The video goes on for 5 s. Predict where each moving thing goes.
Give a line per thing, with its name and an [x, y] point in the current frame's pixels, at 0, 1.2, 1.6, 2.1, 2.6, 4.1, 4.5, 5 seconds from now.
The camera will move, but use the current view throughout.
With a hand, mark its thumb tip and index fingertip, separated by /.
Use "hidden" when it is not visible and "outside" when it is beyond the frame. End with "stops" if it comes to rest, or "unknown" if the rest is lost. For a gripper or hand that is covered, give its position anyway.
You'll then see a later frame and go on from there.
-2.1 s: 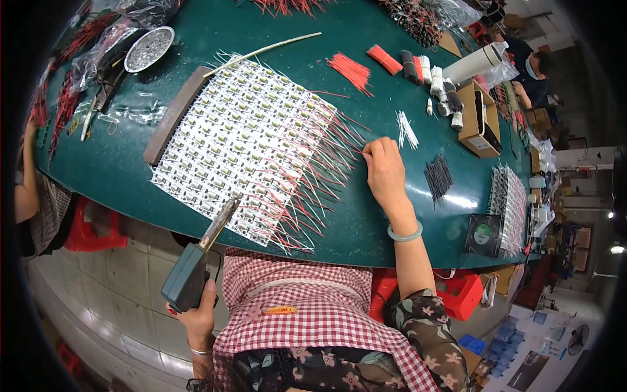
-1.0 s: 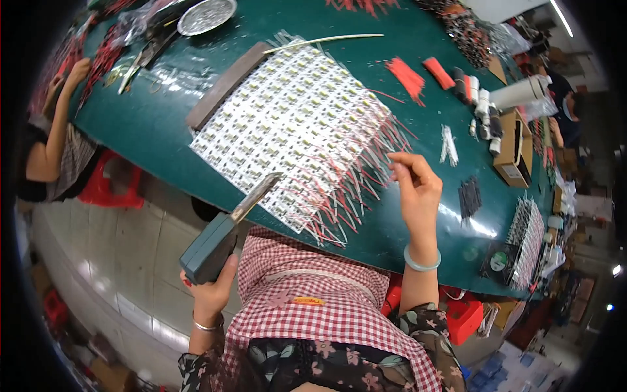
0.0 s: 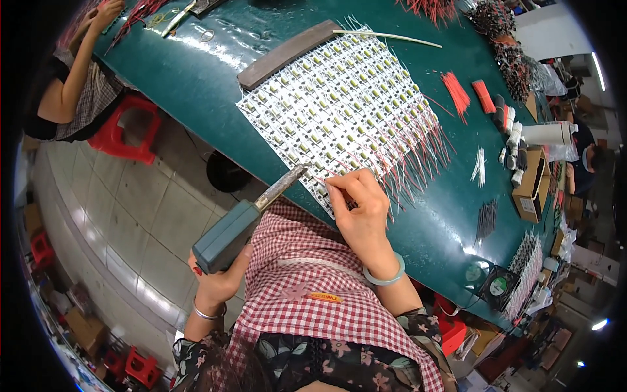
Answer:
dark green soldering gun: [238, 223] [239, 232] [231, 218] [259, 184] [305, 182] [312, 128] [350, 89] [348, 86]
small bunch of white wires: [481, 167] [481, 167] [481, 167] [481, 167] [476, 160] hidden [437, 98] [478, 69]
left hand: [246, 249]/[238, 235] [247, 258]/[240, 242] [239, 242]/[232, 221] [266, 211]/[259, 187] [313, 213]/[303, 198] [325, 162]/[313, 142] [354, 125]/[344, 91] [354, 120]/[343, 88]
right hand: [332, 187]/[332, 182] [331, 187]/[331, 186] [327, 186]/[329, 186] [468, 167]/[485, 162] [475, 170]/[477, 171] [459, 162]/[458, 159] [438, 123]/[435, 109] [472, 94]/[475, 78]

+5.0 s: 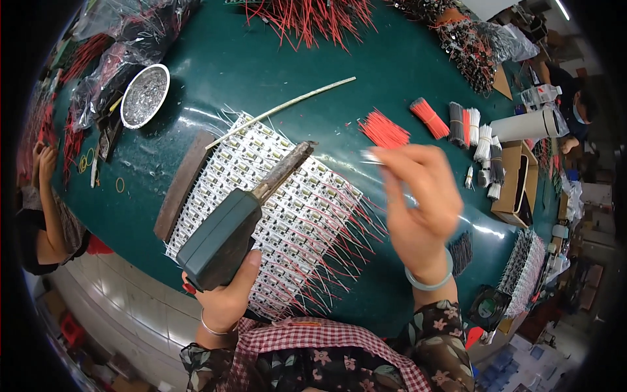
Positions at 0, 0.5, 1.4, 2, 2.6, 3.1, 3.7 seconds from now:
dark green soldering gun: [235, 220] [250, 227] [276, 225] [272, 226] [262, 232] [269, 236] [258, 241]
small bunch of white wires: [371, 157] [332, 175] [333, 175] [333, 175] [332, 182] [323, 186] [324, 186]
left hand: [252, 255]/[231, 226] [262, 258]/[250, 241] [278, 250]/[273, 244] [275, 253]/[270, 241] [269, 260]/[260, 246] [271, 261]/[265, 253] [267, 266]/[260, 252]
right hand: [385, 170]/[381, 154] [342, 194]/[338, 183] [341, 193]/[336, 181] [343, 197]/[337, 180] [343, 201]/[337, 184] [336, 206]/[330, 189] [335, 206]/[330, 190]

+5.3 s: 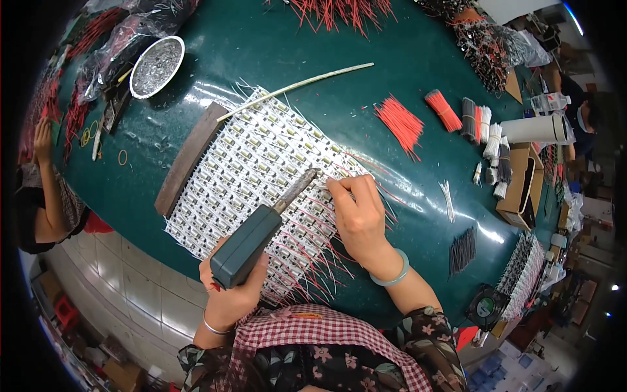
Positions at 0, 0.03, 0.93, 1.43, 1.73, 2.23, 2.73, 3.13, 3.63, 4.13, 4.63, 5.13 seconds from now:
dark green soldering gun: [257, 232] [257, 232] [260, 242] [248, 247] [250, 248] [251, 255] [254, 254] [246, 258] [243, 265] [249, 265] [234, 263] [232, 262]
small bunch of white wires: [327, 178] [327, 178] [320, 190] [320, 190] [320, 190] [312, 200] [312, 198] [312, 198] [304, 211] [304, 211] [303, 214] [302, 217]
left hand: [262, 257]/[256, 244] [264, 258]/[257, 244] [262, 265]/[256, 259] [255, 270]/[248, 258] [257, 271]/[249, 258] [254, 277]/[248, 266] [256, 277]/[250, 270] [252, 280]/[245, 269] [248, 284]/[240, 273] [251, 284]/[244, 282] [242, 283]/[231, 275] [245, 285]/[236, 274]
right hand: [339, 199]/[333, 182] [339, 199]/[333, 182] [332, 209]/[325, 194] [332, 209]/[324, 194] [333, 211]/[324, 194] [325, 217]/[317, 203] [323, 214]/[315, 201] [324, 214]/[315, 202] [317, 228]/[308, 214] [316, 227]/[308, 215] [317, 231]/[307, 216] [312, 229]/[302, 219]

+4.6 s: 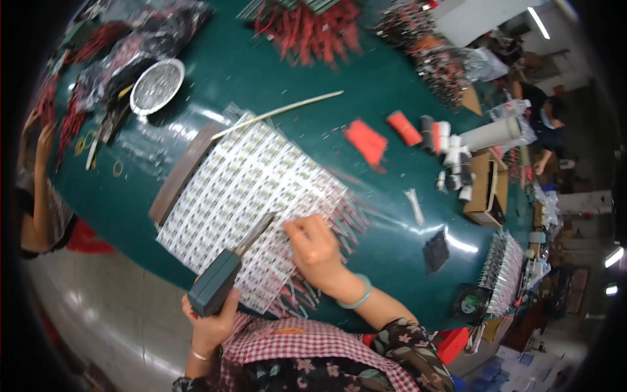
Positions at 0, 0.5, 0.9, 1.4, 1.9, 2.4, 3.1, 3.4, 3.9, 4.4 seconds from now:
dark green soldering gun: [223, 271] [221, 271] [225, 276] [232, 279] [233, 278] [224, 283] [219, 286] [213, 286] [211, 285] [193, 281]
left hand: [230, 290]/[221, 282] [234, 293]/[225, 283] [235, 295]/[225, 285] [239, 299]/[230, 289] [239, 298]/[230, 291] [232, 302]/[224, 291] [228, 305]/[218, 293] [223, 304]/[213, 295] [223, 305]/[212, 297] [204, 298]/[193, 286]
right hand: [299, 241]/[290, 225] [294, 238]/[285, 228] [294, 241]/[285, 229] [293, 240]/[284, 231] [293, 242]/[283, 231] [297, 248]/[286, 231] [300, 245]/[289, 229] [297, 239]/[286, 229] [290, 231]/[287, 229] [278, 230]/[278, 226]

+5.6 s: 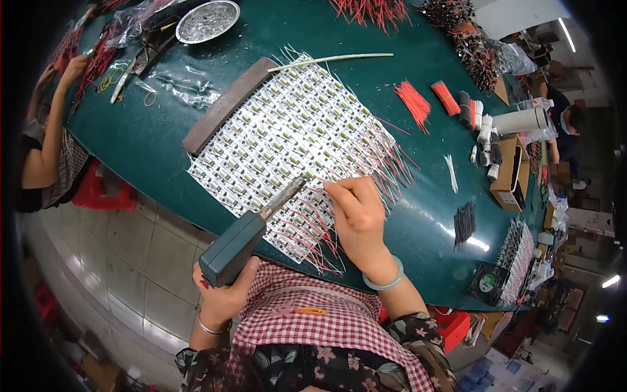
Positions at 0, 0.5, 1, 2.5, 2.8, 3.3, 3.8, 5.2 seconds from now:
dark green soldering gun: [245, 236] [255, 234] [257, 233] [242, 237] [243, 242] [251, 241] [241, 245] [245, 250]
small bunch of white wires: [323, 183] [319, 181] [318, 181] [348, 210] [309, 197] [310, 192] [310, 192] [302, 200]
right hand: [337, 197]/[330, 184] [331, 201]/[324, 182] [329, 197]/[321, 183] [358, 229]/[354, 213] [318, 211]/[314, 197] [318, 206]/[313, 195] [318, 206]/[313, 195] [310, 211]/[305, 204]

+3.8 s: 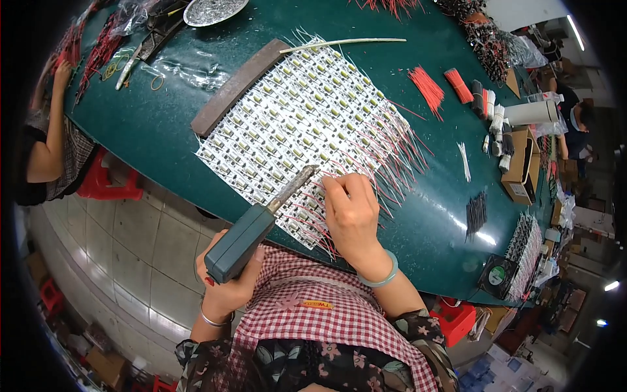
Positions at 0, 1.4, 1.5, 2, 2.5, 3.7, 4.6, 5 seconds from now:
dark green soldering gun: [251, 230] [255, 236] [255, 236] [248, 240] [242, 246] [221, 244] [215, 230] [207, 223]
small bunch of white wires: [323, 176] [315, 184] [316, 184] [320, 186] [309, 198] hidden hidden hidden
small bunch of white wires: [464, 162] [464, 162] [464, 162] [464, 162] [464, 162] [464, 162] [459, 148] [456, 145]
left hand: [258, 254]/[251, 240] [258, 258]/[250, 247] [258, 257]/[251, 248] [255, 264]/[246, 252] [248, 267]/[240, 255] [235, 265]/[226, 255] [228, 251]/[218, 234] [213, 238]/[204, 223]

